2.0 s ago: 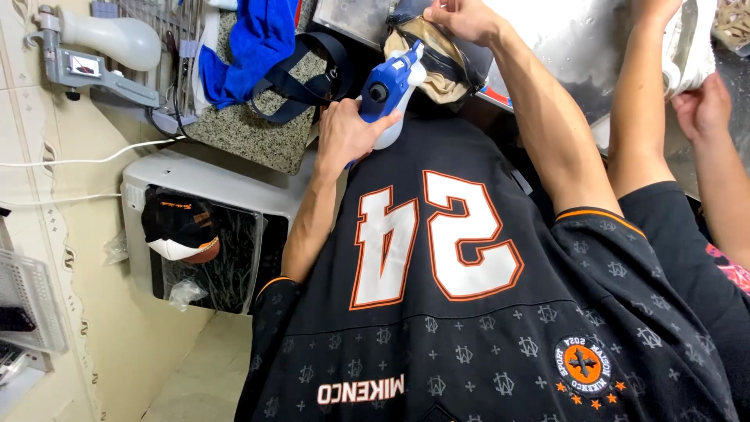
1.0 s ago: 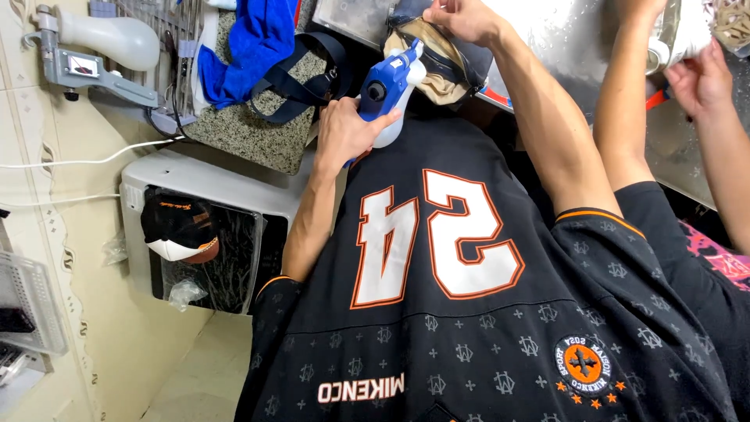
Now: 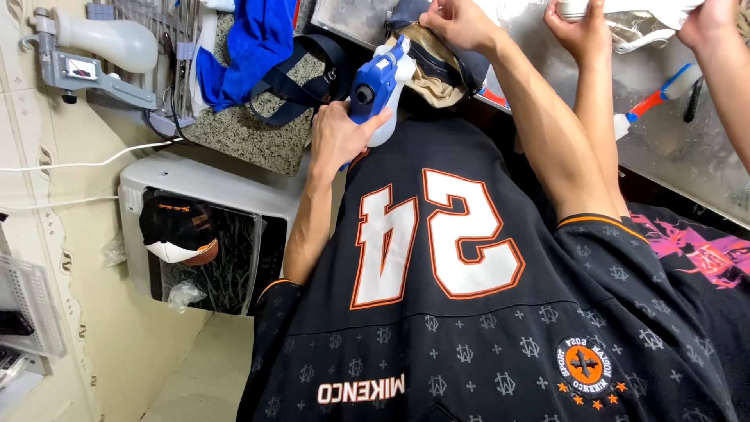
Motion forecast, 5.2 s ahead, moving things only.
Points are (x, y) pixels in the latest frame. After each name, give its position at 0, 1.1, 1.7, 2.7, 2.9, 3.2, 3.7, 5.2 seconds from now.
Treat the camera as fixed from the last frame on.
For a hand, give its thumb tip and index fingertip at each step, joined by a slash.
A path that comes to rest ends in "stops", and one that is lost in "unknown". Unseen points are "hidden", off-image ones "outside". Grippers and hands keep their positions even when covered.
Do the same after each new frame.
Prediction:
blue and white spray gun: (376, 88) (388, 87) (396, 86) (397, 85) (398, 86) (402, 94) (385, 120) (394, 112)
dark zip pouch with beige lining: (437, 60) (441, 52) stops
left hand: (388, 110)/(367, 121) (403, 113)/(380, 131) (412, 108)/(390, 123) (412, 109)/(389, 123) (412, 110)/(389, 123) (415, 119)/(391, 120) (396, 147)/(369, 162) (407, 140)/(377, 147)
right hand: (421, 18)/(429, 27) (486, 29)/(482, 49) (487, 22)/(485, 47) (489, 25)/(489, 48) (488, 25)/(490, 50) (489, 25)/(488, 45) (488, 29)/(487, 45) (489, 32)/(486, 47)

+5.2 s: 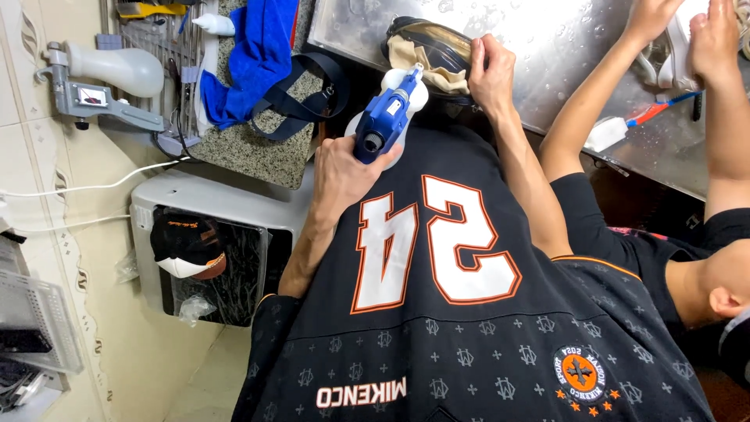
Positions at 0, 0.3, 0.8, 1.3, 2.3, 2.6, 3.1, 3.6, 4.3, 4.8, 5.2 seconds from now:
blue and white spray gun: (384, 122) (386, 118) (386, 116) (389, 116) (377, 134) (380, 131) (374, 128) stops
left hand: (398, 148)/(370, 156) (398, 146)/(370, 155) (398, 141)/(371, 149) (401, 142)/(374, 146) (389, 163)/(364, 173) (391, 161)/(365, 167) (386, 158)/(359, 166) (383, 158)/(351, 165) (386, 154)/(356, 160) stops

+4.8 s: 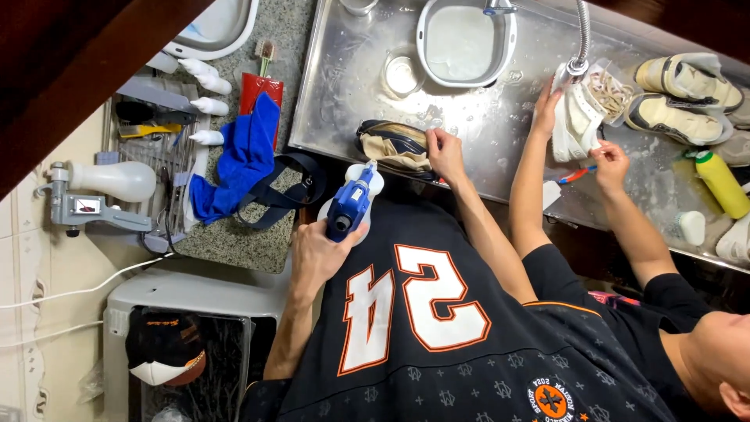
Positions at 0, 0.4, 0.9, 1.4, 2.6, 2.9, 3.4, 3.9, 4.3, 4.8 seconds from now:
blue and white spray gun: (350, 205) (354, 207) (352, 201) (355, 201) (360, 199) stops
left hand: (363, 226)/(344, 237) (366, 228)/(343, 239) (364, 222)/(346, 231) (367, 222)/(350, 224) stops

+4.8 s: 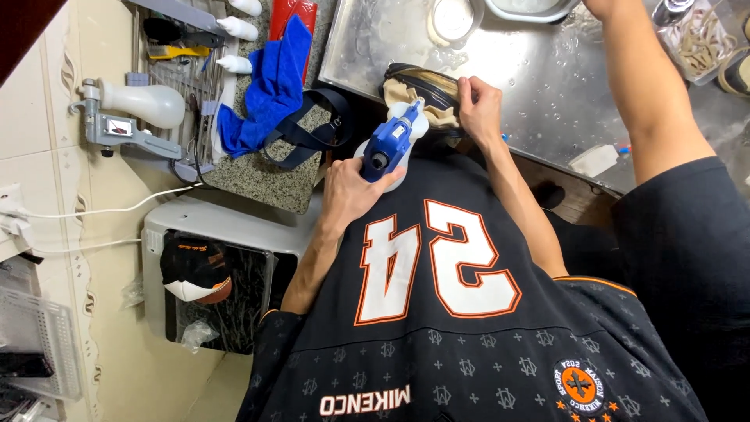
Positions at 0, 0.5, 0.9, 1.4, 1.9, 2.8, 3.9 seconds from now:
left hand: (400, 171)/(378, 171) (407, 170)/(381, 176) (410, 170)/(385, 175) (402, 168)/(376, 176) (402, 168)/(375, 173) (403, 166)/(378, 171) (396, 175)/(375, 187)

